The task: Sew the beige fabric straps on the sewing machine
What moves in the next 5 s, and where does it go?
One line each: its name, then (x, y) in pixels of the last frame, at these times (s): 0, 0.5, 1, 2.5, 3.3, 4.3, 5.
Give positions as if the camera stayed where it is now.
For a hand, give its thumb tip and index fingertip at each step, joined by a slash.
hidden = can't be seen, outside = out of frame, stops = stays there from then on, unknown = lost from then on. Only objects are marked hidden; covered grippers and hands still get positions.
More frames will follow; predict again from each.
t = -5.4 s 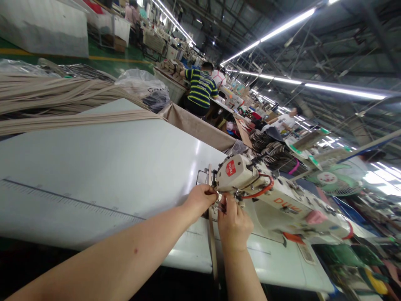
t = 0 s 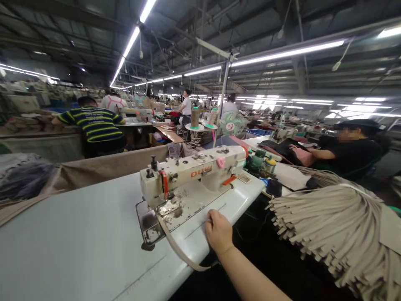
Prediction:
small dark thread snips: hidden (215, 237) hidden (204, 269) (196, 282) (222, 252) (227, 245)
right hand: (210, 220)/(207, 219) (214, 239)/(208, 235) outside/(178, 294) (187, 287)/(184, 272) (183, 296)/(176, 272) (211, 250)/(209, 255) (216, 240)/(215, 244)

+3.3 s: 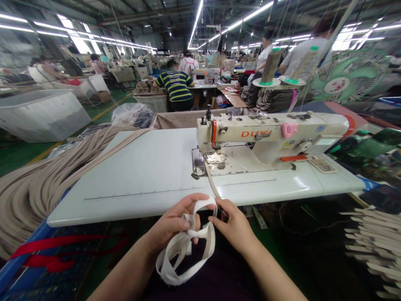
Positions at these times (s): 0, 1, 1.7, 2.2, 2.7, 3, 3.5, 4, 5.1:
white fabric tape bundle: (187, 242) (181, 224) (200, 223) (201, 227) (200, 228) (197, 227) (202, 224) (198, 221) (200, 216)
small dark thread snips: (223, 216) (253, 211) (262, 209) (262, 206) (260, 206) (266, 205) (292, 205) (277, 207) (225, 227)
left hand: (191, 227)/(205, 198) (173, 221)/(180, 210) (189, 229)/(189, 231) (196, 238)/(191, 238) (197, 233)/(192, 241) (194, 226)/(195, 226) (183, 242)/(190, 231) (186, 242)/(193, 231) (202, 212)/(184, 183)
right hand: (211, 216)/(210, 201) (243, 203)/(239, 205) (251, 199)/(248, 202) (250, 198)/(249, 200) (249, 198)/(248, 200) (251, 196)/(252, 196) (269, 190)/(277, 191) (256, 198)/(262, 198) (207, 229)/(210, 215)

